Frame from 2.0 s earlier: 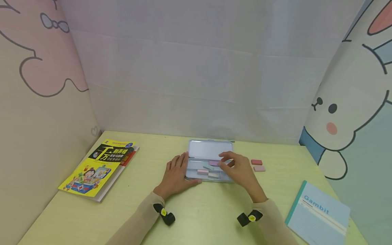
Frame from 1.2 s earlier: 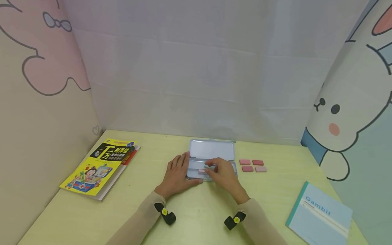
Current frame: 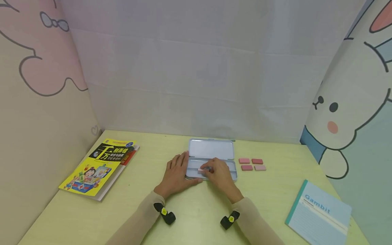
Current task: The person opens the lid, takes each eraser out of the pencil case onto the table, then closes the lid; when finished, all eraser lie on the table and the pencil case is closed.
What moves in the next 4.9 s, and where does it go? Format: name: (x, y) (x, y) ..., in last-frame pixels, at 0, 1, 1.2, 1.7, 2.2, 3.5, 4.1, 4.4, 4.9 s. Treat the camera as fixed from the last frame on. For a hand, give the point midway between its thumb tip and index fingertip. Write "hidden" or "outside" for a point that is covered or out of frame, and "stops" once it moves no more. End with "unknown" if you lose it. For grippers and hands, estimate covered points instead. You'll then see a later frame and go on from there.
pale pink eraser: (202, 170) (216, 169) (225, 168) (239, 171) (246, 175) stops
right hand: (201, 171) (216, 168) (224, 168) (240, 170) (248, 172) (249, 173) (235, 171) (229, 171) (220, 174)

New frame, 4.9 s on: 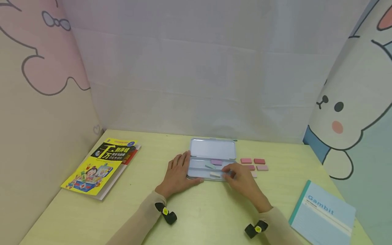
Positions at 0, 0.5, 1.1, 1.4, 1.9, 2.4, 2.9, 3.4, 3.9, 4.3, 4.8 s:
white eraser: (215, 174) (215, 174) (214, 173) (215, 171) (223, 165) (230, 162) (239, 162) (252, 165) (262, 169) (264, 174) (263, 175)
right hand: (222, 175) (215, 174) (214, 173) (216, 170) (224, 164) (229, 162) (238, 162) (251, 165) (263, 169) (265, 175) (265, 175)

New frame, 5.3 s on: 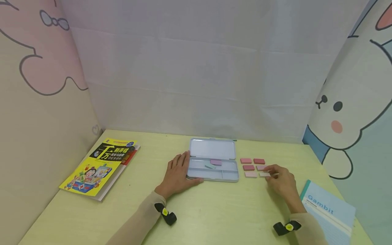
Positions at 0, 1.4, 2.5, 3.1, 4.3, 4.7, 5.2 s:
light teal eraser: (209, 166) (209, 166) (209, 166) (209, 165) (214, 157) (216, 157) (223, 163)
right hand: (265, 173) (232, 160) (210, 164) (208, 165) (212, 157) (216, 157) (224, 164)

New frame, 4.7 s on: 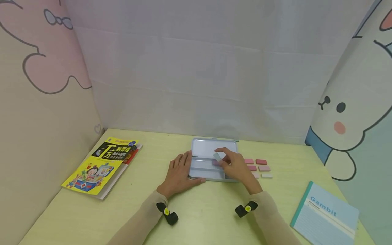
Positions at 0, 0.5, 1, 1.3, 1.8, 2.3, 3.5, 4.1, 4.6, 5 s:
light teal eraser: (217, 157) (225, 163) (237, 168) (242, 171) (250, 175) (252, 181) stops
right hand: (217, 157) (226, 164) (238, 168) (244, 168) (252, 173) (254, 179) (256, 179) (257, 176) (250, 167) (238, 160)

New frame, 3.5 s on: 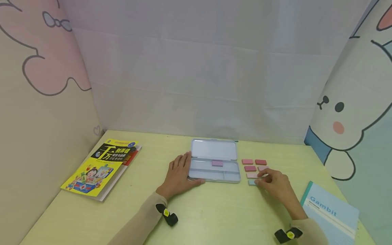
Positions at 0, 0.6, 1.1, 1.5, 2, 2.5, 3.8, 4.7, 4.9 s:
right hand: (256, 179) (257, 176) (249, 167) (237, 160) (225, 158) (214, 158) (215, 159) stops

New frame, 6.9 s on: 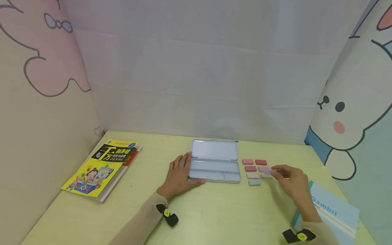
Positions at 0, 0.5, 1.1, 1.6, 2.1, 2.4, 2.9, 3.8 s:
purple eraser: (267, 171) (269, 180) (267, 182) stops
right hand: (271, 170) (272, 177) (272, 177) (272, 177) (273, 178) (272, 176) (263, 161) (243, 144)

